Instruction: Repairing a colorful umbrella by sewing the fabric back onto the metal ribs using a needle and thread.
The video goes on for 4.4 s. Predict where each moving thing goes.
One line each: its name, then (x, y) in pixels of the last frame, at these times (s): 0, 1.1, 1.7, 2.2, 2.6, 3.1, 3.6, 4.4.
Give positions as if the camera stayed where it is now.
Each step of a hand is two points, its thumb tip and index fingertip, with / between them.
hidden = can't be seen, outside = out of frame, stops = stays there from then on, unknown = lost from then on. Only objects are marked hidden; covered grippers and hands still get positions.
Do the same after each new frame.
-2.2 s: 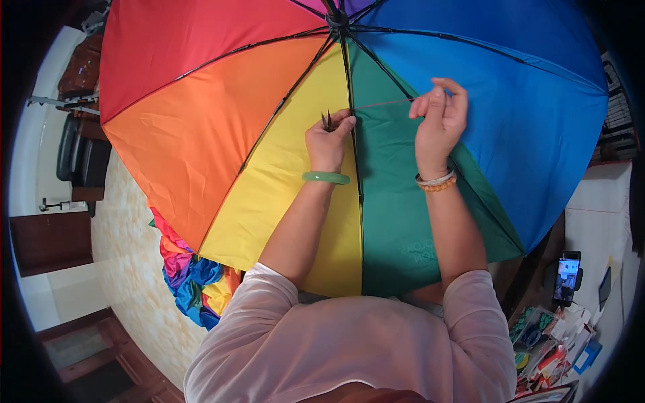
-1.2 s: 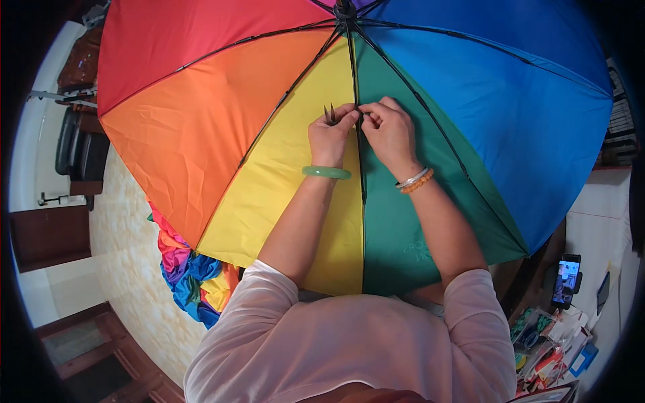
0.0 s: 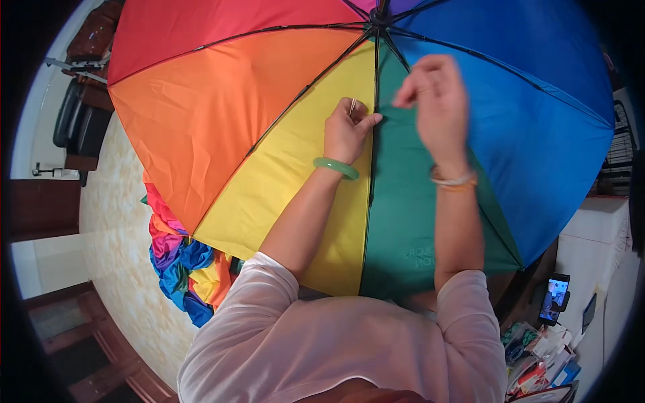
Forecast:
small thread snips: (352, 109) (343, 97) (368, 113) (359, 113) (328, 100) (342, 102) (356, 108) hidden
needle with red thread: (395, 103) (371, 102) (391, 98) (418, 83) (377, 113) (375, 105) (379, 96) (298, 51)
left hand: (375, 116)/(366, 113) (360, 92)/(363, 93) (370, 117)/(372, 113) (378, 117)/(379, 110) (349, 96)/(353, 97) (358, 96)/(362, 97) (367, 114)/(369, 111) (355, 119)/(358, 109)
right hand: (399, 84)/(399, 81) (379, 104)/(381, 103) (409, 85)/(409, 86) (443, 79)/(441, 76) (389, 115)/(384, 105) (380, 103)/(381, 101) (397, 87)/(397, 86) (305, 61)/(306, 57)

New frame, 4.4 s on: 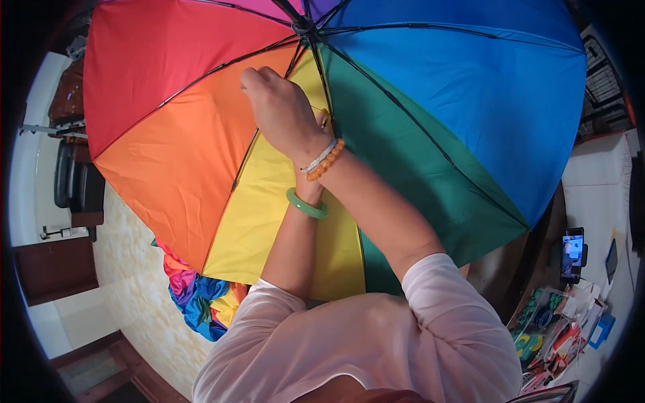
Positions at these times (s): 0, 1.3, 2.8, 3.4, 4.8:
rainbow umbrella: (326, 91) (331, 101) (345, 160) stops
small thread snips: hidden (341, 137) (327, 197) (325, 200) (321, 201)
needle with red thread: (243, 88) (421, 147) (358, 196) (351, 204) (353, 215)
left hand: (324, 130)/(324, 119) (350, 149)/(337, 140) (342, 198)/(347, 193) stops
right hand: (252, 95)/(251, 92) (437, 139)/(437, 137) (367, 202)/(365, 198) (363, 205)/(365, 208) (355, 217)/(356, 224)

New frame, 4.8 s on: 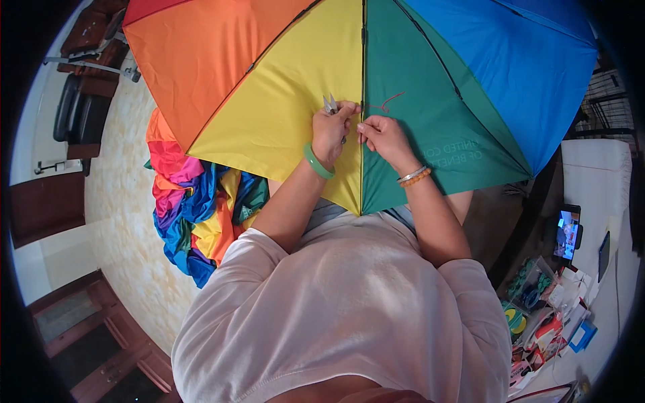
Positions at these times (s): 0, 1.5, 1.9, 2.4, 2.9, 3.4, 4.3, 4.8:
needle with red thread: (359, 126) (387, 113) (368, 110) (365, 110) (361, 113) (360, 126) (380, 110) (381, 95)
left hand: (349, 105)/(354, 106) (361, 114)/(356, 106) (354, 112)/(359, 109) (353, 111)/(358, 108) (355, 105)/(361, 105) (346, 105)/(353, 106) (355, 109)/(361, 111) (359, 112)/(362, 112)
right hand: (361, 128)/(361, 135) (394, 106)/(391, 110) (377, 115)/(375, 113) (375, 115)/(373, 113) (369, 122)/(368, 124) (362, 127)/(359, 135) (384, 119)/(382, 121) (398, 92)/(393, 94)

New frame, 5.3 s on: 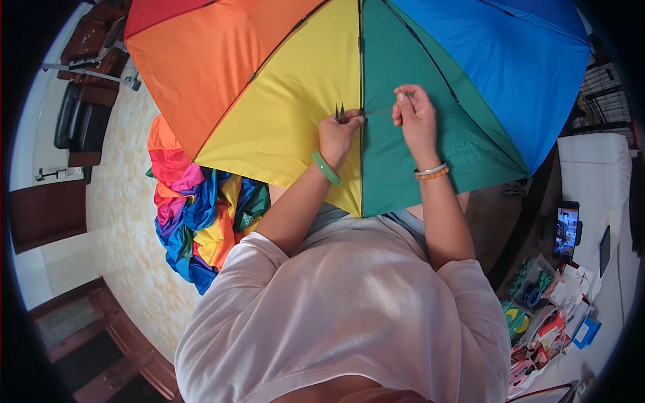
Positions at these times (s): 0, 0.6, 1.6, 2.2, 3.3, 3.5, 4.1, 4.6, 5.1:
small thread snips: (340, 116) (338, 115) (339, 111) (355, 114) (335, 102) (352, 108) (357, 109) (342, 108) (337, 103)
needle with red thread: (392, 110) (365, 117) (360, 109) (377, 116) (362, 112) (374, 107) (371, 101) (378, 101) (361, 107)
left hand: (361, 120)/(360, 114) (360, 119)/(362, 114) (352, 109)/(353, 111) (368, 121)/(359, 112) (349, 102)/(352, 105) (355, 114)/(355, 116) (359, 115)/(359, 108) (358, 109)/(356, 106) (353, 108)/(352, 106)
right hand: (402, 96)/(398, 94) (374, 125)/(371, 119) (367, 111)/(365, 108) (388, 91)/(385, 89) (369, 112)/(366, 111) (386, 101)/(385, 99) (392, 89)/(393, 88) (385, 100)/(381, 97) (368, 114)/(367, 111)

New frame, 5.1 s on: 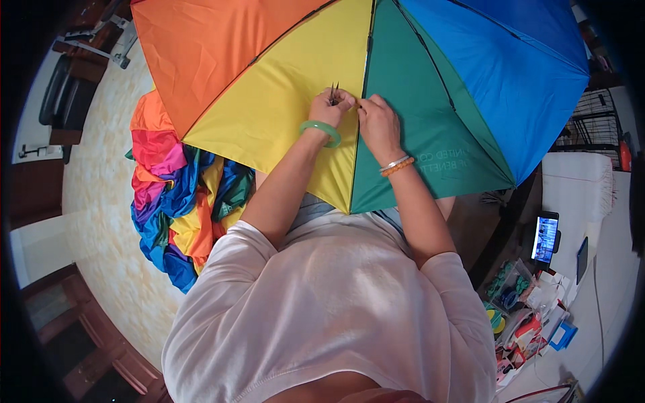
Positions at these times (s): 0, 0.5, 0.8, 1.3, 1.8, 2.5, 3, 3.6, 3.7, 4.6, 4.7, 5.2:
rainbow umbrella: (367, 62) (367, 62) (367, 62) (367, 62) (365, 60) (366, 57) (368, 45) (365, 59) (365, 60) (371, 27) stops
small thread snips: (334, 97) (351, 103) (350, 103) (347, 104) hidden hidden hidden hidden hidden hidden hidden hidden
needle with red thread: (358, 103) (362, 98) (362, 95) (354, 75) (328, 81) (332, 86) (326, 91) (323, 87) (323, 87) (453, 53) (464, 74) (404, 111)
left hand: (349, 103)/(349, 102) (350, 108)/(348, 107) (351, 112)/(348, 107) (355, 108)/(354, 104) (345, 119)/(348, 107) (342, 118)/(350, 105) (343, 118)/(351, 107) (343, 118)/(352, 106) (343, 120)/(352, 106) (340, 87)/(336, 82) (314, 71)/(309, 69) (306, 84)/(289, 78)
right hand: (364, 110)/(363, 108) (374, 91)/(373, 91) (374, 87)/(374, 87) (363, 65)/(363, 64) (332, 68)/(333, 69) (337, 74)/(337, 75) (333, 81)/(332, 80) (329, 75)/(329, 75) (330, 74)/(329, 75) (466, 45)/(464, 44) (480, 67)/(477, 67) (414, 96)/(412, 97)

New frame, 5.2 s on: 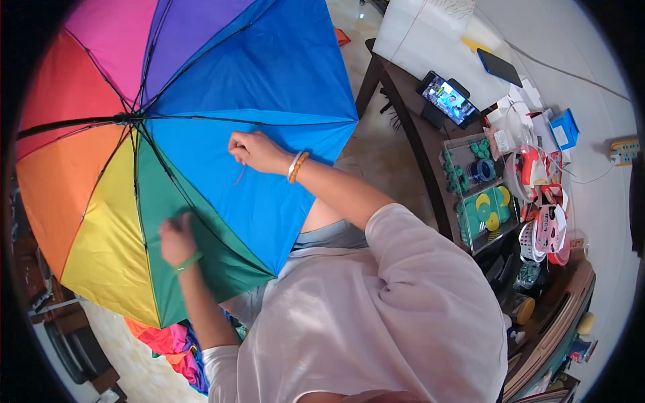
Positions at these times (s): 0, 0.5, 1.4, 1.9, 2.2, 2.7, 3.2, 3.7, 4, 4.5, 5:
rainbow umbrella: (171, 141) (170, 142) (165, 153) stops
needle with red thread: (242, 168) (239, 173) (184, 158) (184, 163) (185, 163) (190, 156) (191, 156) (178, 151) (187, 153) (182, 165) (183, 165)
left hand: (185, 219)/(174, 225) (221, 208)/(212, 210) (177, 174)/(180, 168) (179, 172)/(181, 166) (179, 175)/(181, 171) (165, 176)/(167, 175) (172, 172)/(173, 172) (183, 171)/(179, 173) (180, 171)/(176, 171) stops
right hand: (235, 151)/(235, 154) (233, 154)/(232, 154) (191, 155)/(189, 154) (192, 160)/(190, 158) (193, 161)/(190, 161) (188, 145)/(182, 142) (190, 142)/(183, 140) (183, 143)/(185, 146) (186, 142)/(186, 146) (190, 162)/(187, 161) (193, 161)/(188, 161)

